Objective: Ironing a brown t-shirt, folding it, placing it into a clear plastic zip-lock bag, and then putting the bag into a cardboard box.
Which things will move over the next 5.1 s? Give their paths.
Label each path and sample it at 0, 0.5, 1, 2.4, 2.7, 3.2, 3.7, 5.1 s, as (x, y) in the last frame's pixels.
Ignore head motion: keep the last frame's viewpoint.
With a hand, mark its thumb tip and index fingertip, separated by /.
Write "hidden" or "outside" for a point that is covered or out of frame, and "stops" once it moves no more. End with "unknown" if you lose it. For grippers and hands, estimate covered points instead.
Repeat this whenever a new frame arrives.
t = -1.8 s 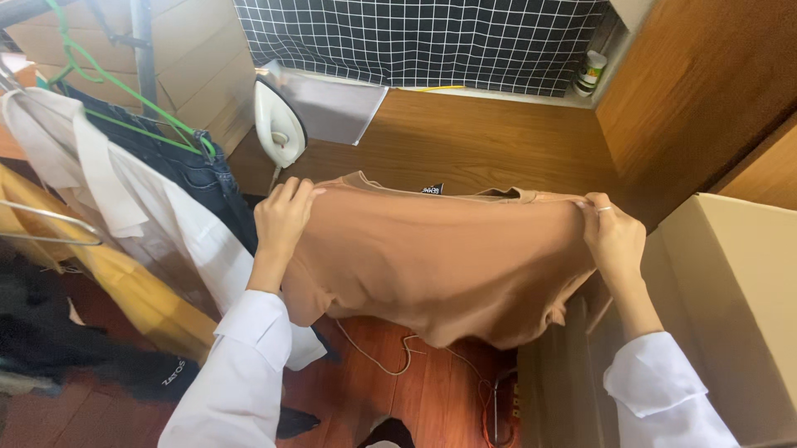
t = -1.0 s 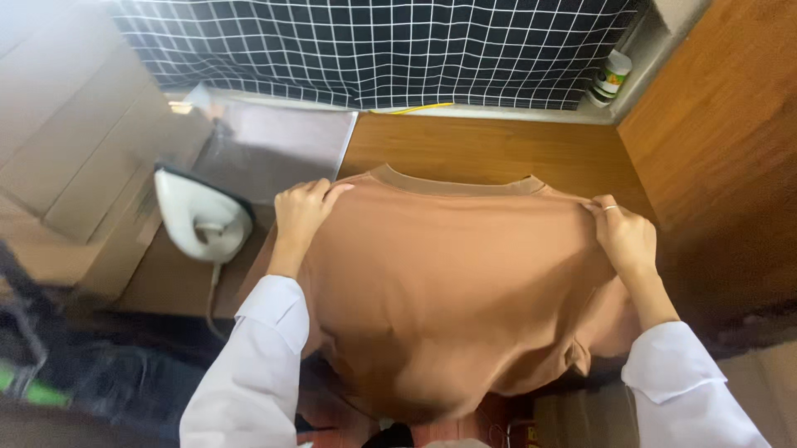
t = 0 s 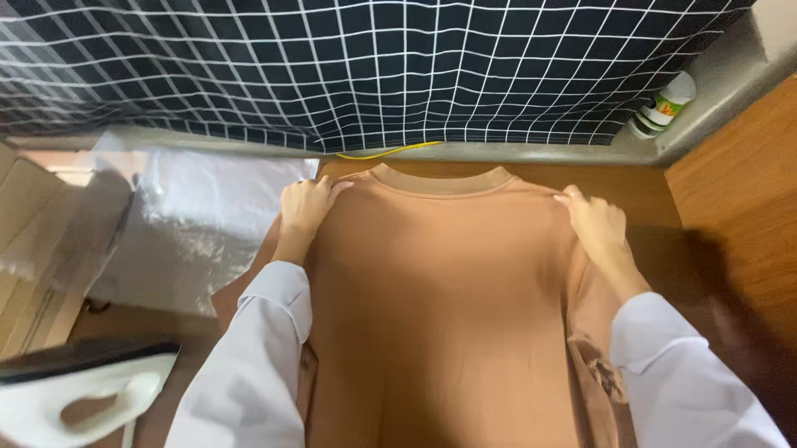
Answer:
left hand: (350, 187)/(327, 190) (359, 177)/(341, 179) (407, 209)/(389, 189) (432, 228)/(417, 208) (432, 227)/(417, 207) (433, 227)/(418, 208) (433, 227)/(419, 207) (356, 235)/(355, 233)
right hand: (560, 200)/(568, 198) (541, 191)/(544, 185) (462, 218)/(477, 193) (594, 243)/(603, 221) (557, 251)/(570, 225) (649, 270)/(665, 254) (563, 236)/(575, 216) (510, 255)/(517, 230)

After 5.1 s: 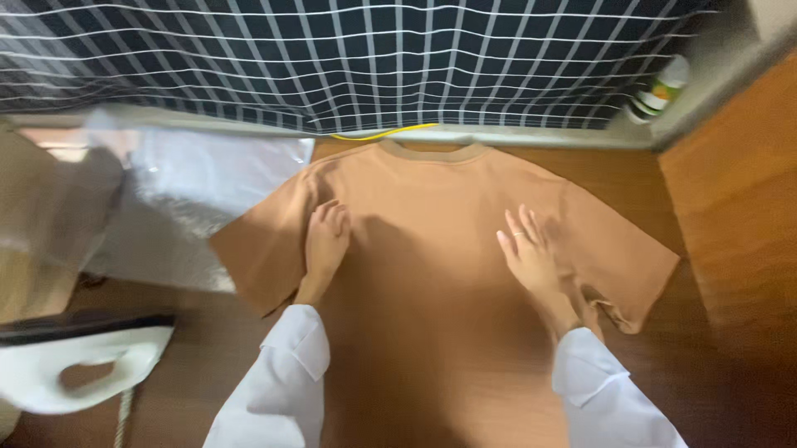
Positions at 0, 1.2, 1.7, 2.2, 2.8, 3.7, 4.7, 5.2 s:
left hand: (348, 216)/(347, 213) (205, 221)/(189, 214) (308, 207)/(306, 186) (241, 213)/(221, 205) (300, 190)/(292, 173) (297, 291)/(281, 264) (263, 337)/(264, 328) (285, 308)/(281, 295)
right hand: (500, 237)/(507, 212) (475, 246)/(484, 222) (475, 247)/(483, 222) (474, 247)/(482, 223) (475, 247)/(482, 223) (557, 328)/(568, 310) (607, 350)/(603, 347) (587, 325)/(592, 318)

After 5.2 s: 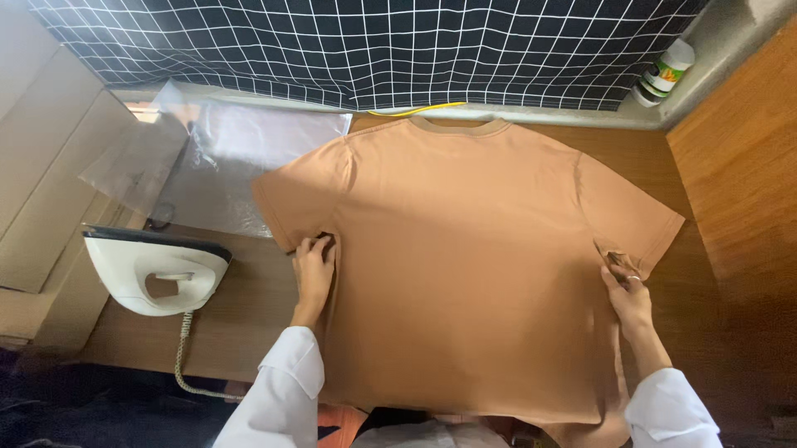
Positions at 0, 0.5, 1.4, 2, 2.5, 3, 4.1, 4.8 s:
left hand: (331, 248)/(328, 238) (328, 241)/(326, 241) (338, 248)/(333, 245) (297, 242)/(301, 240) (330, 244)/(329, 246) (307, 243)/(309, 241) (310, 230)/(302, 235) (302, 260)/(302, 270)
right hand: (604, 270)/(609, 268) (604, 256)/(611, 258) (600, 264)/(609, 272) (605, 259)/(613, 268) (605, 259)/(614, 270) (609, 256)/(614, 267) (608, 244)/(622, 255) (608, 254)/(619, 258)

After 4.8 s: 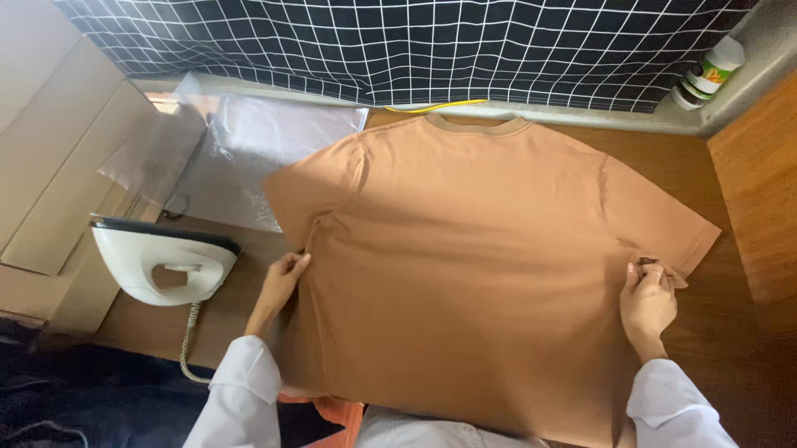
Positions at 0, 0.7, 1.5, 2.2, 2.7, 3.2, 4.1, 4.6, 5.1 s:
brown t-shirt: (471, 264) (474, 265) (470, 273) (467, 279) (465, 280) (465, 280) (465, 280) (468, 272) (469, 264)
left hand: (307, 258)/(307, 268) (308, 264)/(299, 275) (299, 318)/(289, 339) (288, 318)/(280, 328) (285, 326)/(278, 317) (328, 321)/(316, 295) (344, 297)/(334, 271) (324, 243)/(306, 241) (324, 222)/(316, 229)
right hand: (633, 269)/(645, 274) (631, 288)/(645, 296) (654, 362)/(655, 377) (659, 381)/(674, 394) (663, 388)/(681, 386) (599, 365)/(619, 334) (585, 341)/(607, 315) (629, 295)/(652, 300) (630, 264)/(646, 266)

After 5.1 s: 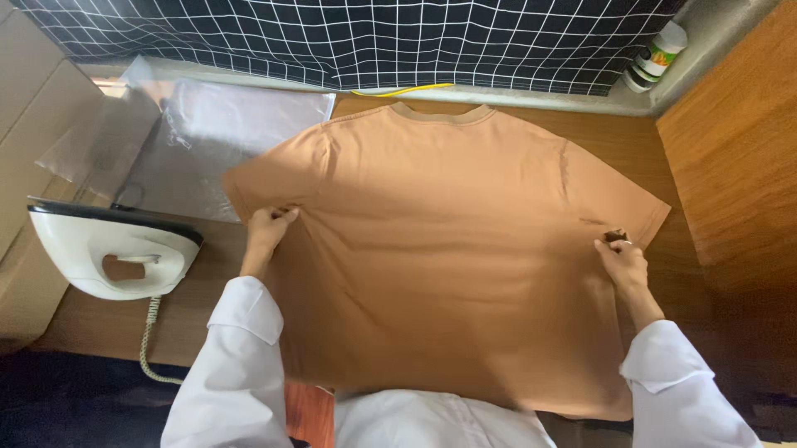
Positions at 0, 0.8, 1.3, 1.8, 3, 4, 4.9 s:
brown t-shirt: (443, 249) (447, 248) (445, 246) (445, 245) (446, 249) (443, 241) (444, 225)
left hand: (295, 211)/(287, 219) (278, 189)/(278, 204) (297, 198)/(298, 209) (291, 196)/(284, 203) (338, 173)/(322, 150) (327, 148)/(316, 143) (332, 126)/(320, 121)
right hand: (594, 242)/(608, 244) (608, 220)/(615, 240) (598, 227)/(611, 251) (597, 219)/(609, 239) (549, 190)/(558, 177) (558, 159)/(575, 167) (563, 145)/(570, 152)

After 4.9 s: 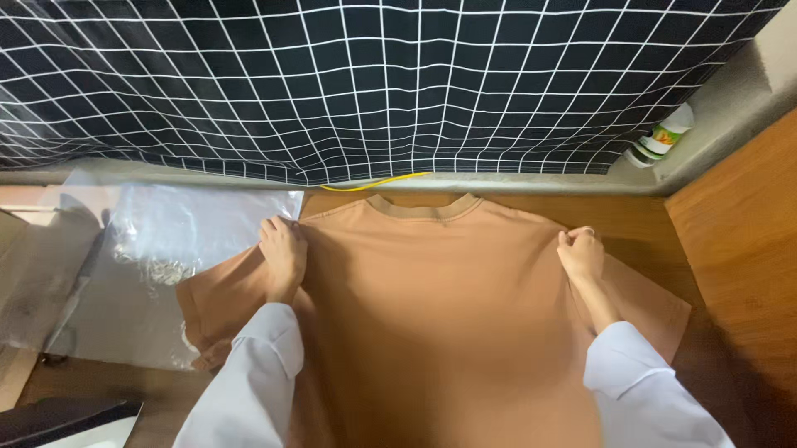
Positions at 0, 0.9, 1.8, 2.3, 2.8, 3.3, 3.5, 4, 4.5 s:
brown t-shirt: (433, 336) (433, 331) (436, 326) (427, 336) (418, 335) stops
left hand: (297, 230)/(282, 227) (304, 215)/(295, 211) (359, 198)/(350, 192) (518, 242)/(513, 232) (543, 256)/(541, 234) stops
right hand: (562, 233)/(570, 239) (559, 222)/(567, 227) (506, 204)/(508, 203) (598, 234)/(596, 231) (615, 268)/(623, 269) (630, 268)/(640, 262) (641, 272)/(653, 272) (646, 284)/(655, 285) (652, 288)/(660, 288)

